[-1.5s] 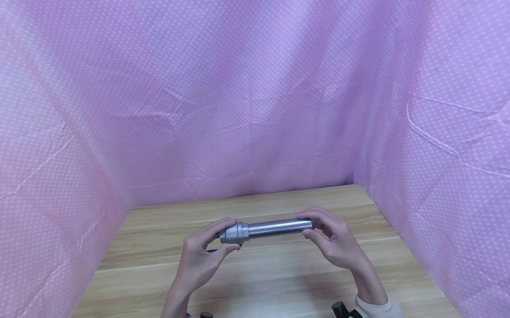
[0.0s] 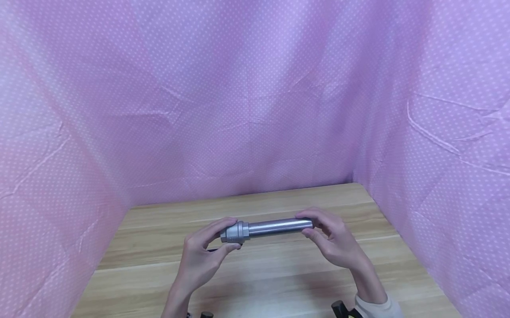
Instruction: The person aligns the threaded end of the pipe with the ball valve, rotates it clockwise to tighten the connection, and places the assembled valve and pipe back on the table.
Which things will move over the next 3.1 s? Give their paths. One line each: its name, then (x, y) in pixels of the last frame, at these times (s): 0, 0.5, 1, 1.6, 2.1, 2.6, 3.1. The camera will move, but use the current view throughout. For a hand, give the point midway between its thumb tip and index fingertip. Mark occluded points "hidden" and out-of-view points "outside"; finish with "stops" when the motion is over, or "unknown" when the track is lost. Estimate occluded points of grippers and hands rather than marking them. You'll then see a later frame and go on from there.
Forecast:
silver metal pipe: (280, 227) (281, 227) (279, 227) (276, 230) (274, 237) (273, 243) hidden
metal ball valve with blue handle: (235, 232) (235, 233) (236, 233) (238, 236) (240, 243) (241, 248) hidden
left hand: (235, 238) (236, 237) (236, 237) (239, 239) (241, 246) (242, 252) unknown
right hand: (299, 227) (299, 227) (294, 227) (290, 231) (288, 238) (287, 245) unknown

